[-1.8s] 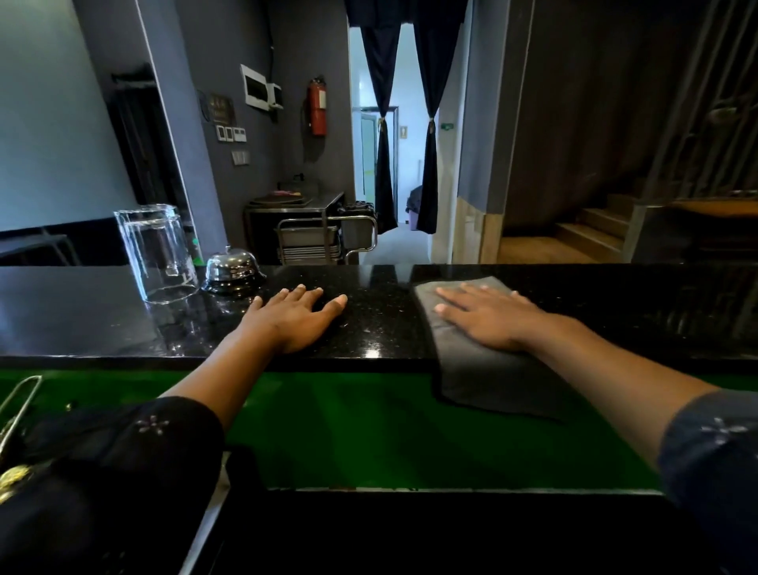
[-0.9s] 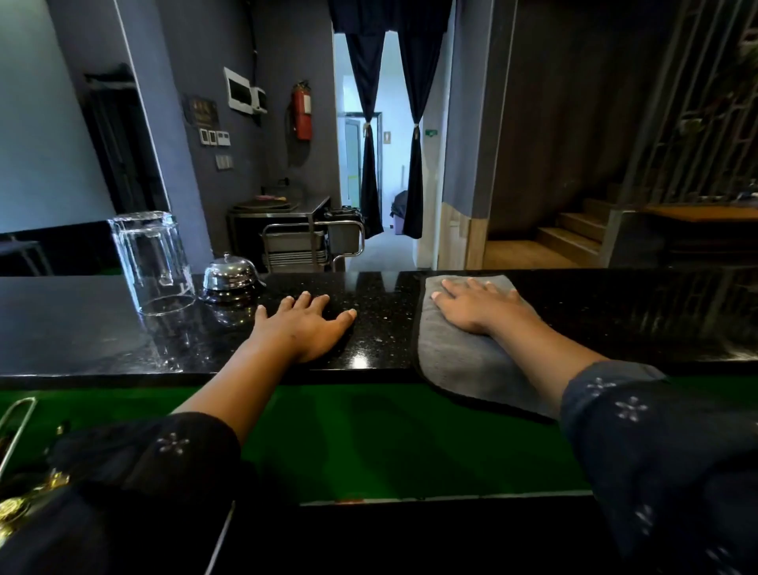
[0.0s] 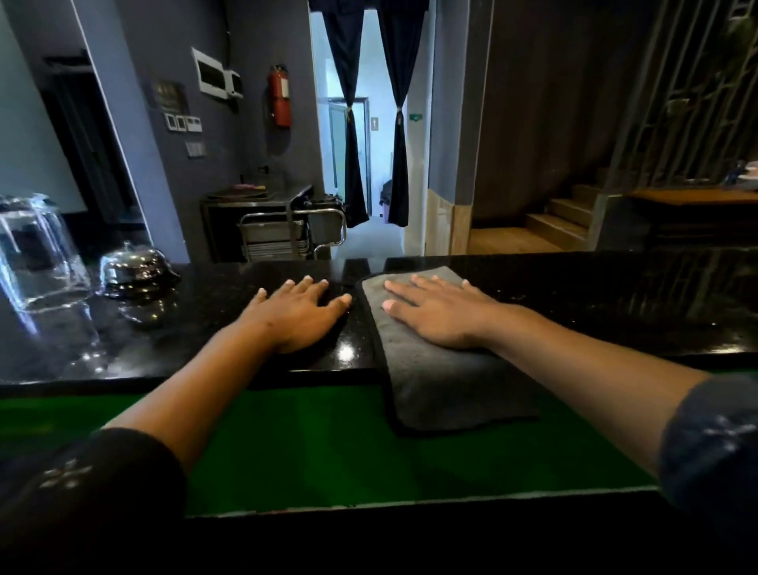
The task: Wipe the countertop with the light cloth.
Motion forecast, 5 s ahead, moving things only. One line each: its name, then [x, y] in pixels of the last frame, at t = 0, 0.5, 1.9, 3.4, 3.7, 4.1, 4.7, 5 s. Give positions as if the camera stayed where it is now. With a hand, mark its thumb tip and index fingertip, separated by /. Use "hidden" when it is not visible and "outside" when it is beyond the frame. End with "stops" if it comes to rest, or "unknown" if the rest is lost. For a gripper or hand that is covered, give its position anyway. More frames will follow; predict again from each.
light gray cloth with dark trim: [441, 349] [409, 302] [507, 353] [452, 299] [555, 292] [551, 367] [555, 386] [604, 350]
left hand: [348, 297]/[326, 279] [345, 299]/[328, 279] [347, 300]/[327, 280] [422, 294]/[412, 274] [427, 291]/[414, 274] stops
right hand: [384, 298]/[387, 280] [367, 267]/[372, 255] [464, 311]/[466, 290] [418, 267]/[418, 254] [514, 256]/[516, 249] [481, 308]/[465, 285] [495, 322]/[485, 294] [556, 298]/[557, 281]

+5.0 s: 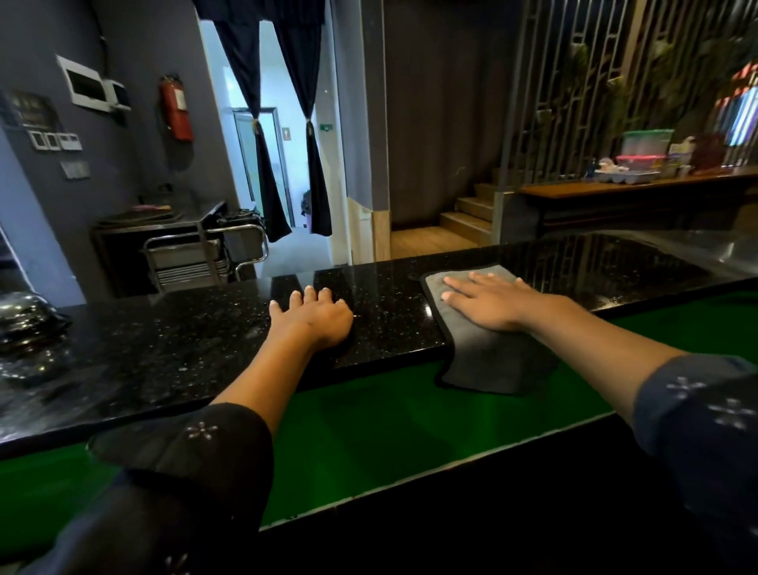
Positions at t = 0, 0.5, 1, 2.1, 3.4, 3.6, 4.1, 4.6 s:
light gray cloth with dark trim: [486, 328] [416, 363] [331, 386] [174, 409] [259, 329] [257, 348] [304, 358] [401, 338]
left hand: [339, 300]/[324, 285] [295, 299]/[280, 281] [174, 349]/[169, 326] [19, 372]/[8, 353] [12, 373]/[13, 350] [12, 372]/[11, 350] [175, 345]/[167, 319] [319, 307]/[295, 295]
right hand: [444, 291]/[447, 276] [377, 346]/[362, 318] [252, 345]/[253, 321] [72, 373]/[94, 341] [198, 306]/[219, 289] [188, 314]/[213, 294] [243, 319]/[262, 296] [358, 306]/[365, 287]

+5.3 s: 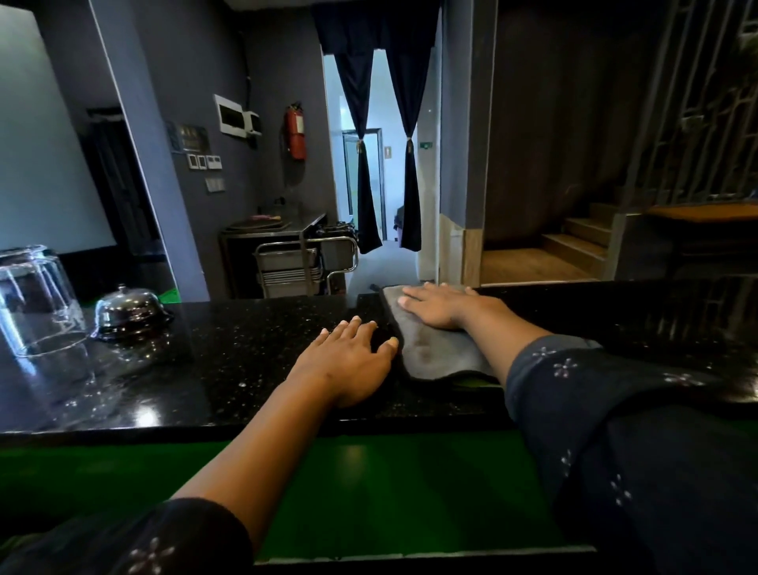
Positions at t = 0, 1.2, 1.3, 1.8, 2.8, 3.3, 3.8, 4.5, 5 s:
light gray cloth with dark trim: [438, 333] [542, 400] [536, 412] [603, 398] [578, 327] [656, 373] [590, 412] [632, 423] [604, 381]
left hand: [394, 338]/[375, 316] [392, 337]/[373, 317] [391, 337]/[373, 317] [402, 333]/[377, 312] [465, 328]/[442, 307] stops
right hand: [400, 296]/[406, 286] [481, 342]/[479, 317] [483, 368]/[468, 338] [539, 328]/[536, 308] [547, 286]/[556, 278] [599, 328]/[582, 307] [543, 370]/[525, 336] [585, 365]/[572, 336] [548, 318]/[547, 300]

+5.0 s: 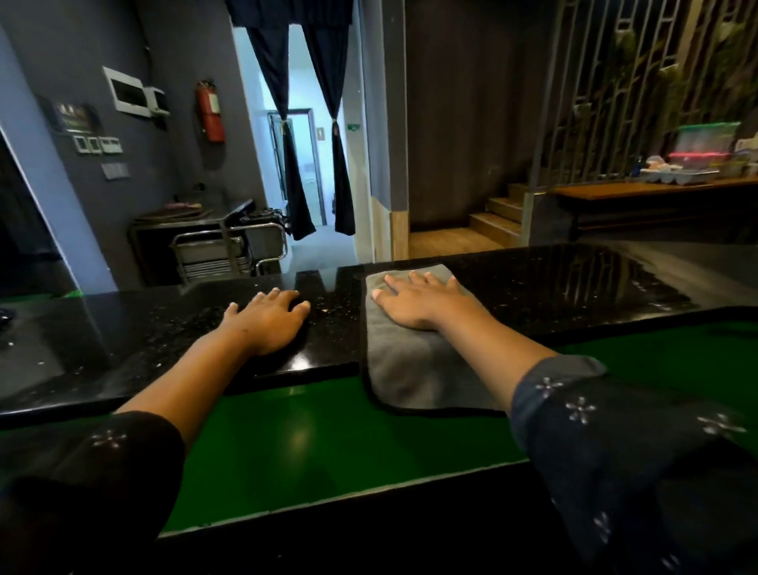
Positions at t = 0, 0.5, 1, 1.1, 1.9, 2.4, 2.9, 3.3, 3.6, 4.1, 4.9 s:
light gray cloth with dark trim: [424, 339] [462, 309] [456, 290] [485, 284] [551, 310] [634, 315] [547, 290] [561, 274] [575, 275] [592, 299] [477, 341]
left hand: [307, 301]/[296, 289] [385, 292]/[366, 274] [388, 295]/[371, 280] [389, 295]/[372, 280] [386, 294]/[369, 282] [517, 283]/[485, 269] [515, 282]/[484, 267] [511, 283]/[483, 268] [510, 280]/[483, 267] [506, 279]/[483, 268] [306, 303]/[277, 288]
right hand: [372, 289]/[386, 274] [428, 272]/[434, 261] [425, 258]/[428, 251] [453, 254]/[458, 247] [509, 267]/[512, 257] [579, 267]/[570, 256] [513, 258]/[510, 249] [532, 245]/[531, 240] [540, 248]/[542, 241] [551, 269]/[540, 260] [419, 291]/[420, 274]

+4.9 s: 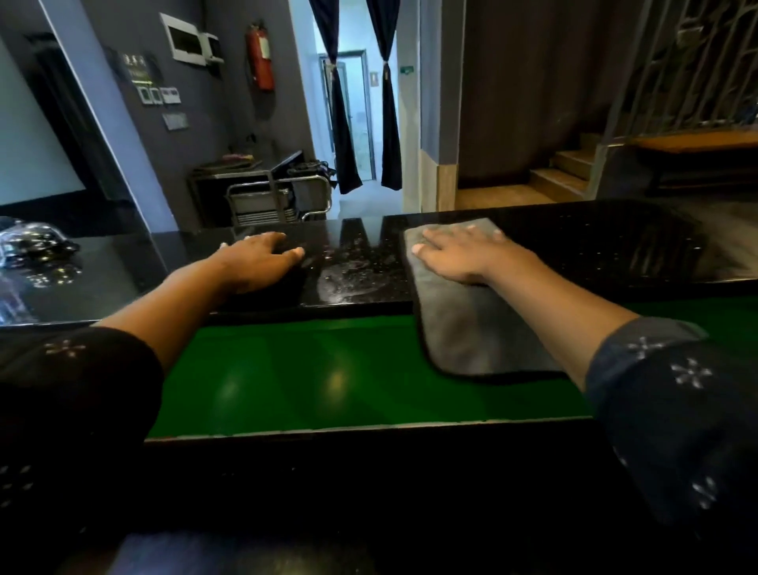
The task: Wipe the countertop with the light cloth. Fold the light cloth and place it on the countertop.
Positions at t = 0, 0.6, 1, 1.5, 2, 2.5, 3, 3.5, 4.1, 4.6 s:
light gray cloth with dark trim: [476, 299] [345, 321] [318, 313] [238, 305] [143, 314] [138, 306] [94, 303] outside outside outside
left hand: [304, 250]/[283, 235] [249, 265]/[235, 254] [113, 272]/[102, 258] [29, 289]/[27, 276] [23, 276]/[32, 274] [53, 288]/[47, 299] outside outside outside outside
right hand: [417, 244]/[425, 228] [272, 266]/[291, 245] [238, 263]/[260, 245] [150, 273]/[173, 254] [56, 274]/[90, 257] [139, 266]/[176, 269] [101, 227]/[105, 216] outside outside outside

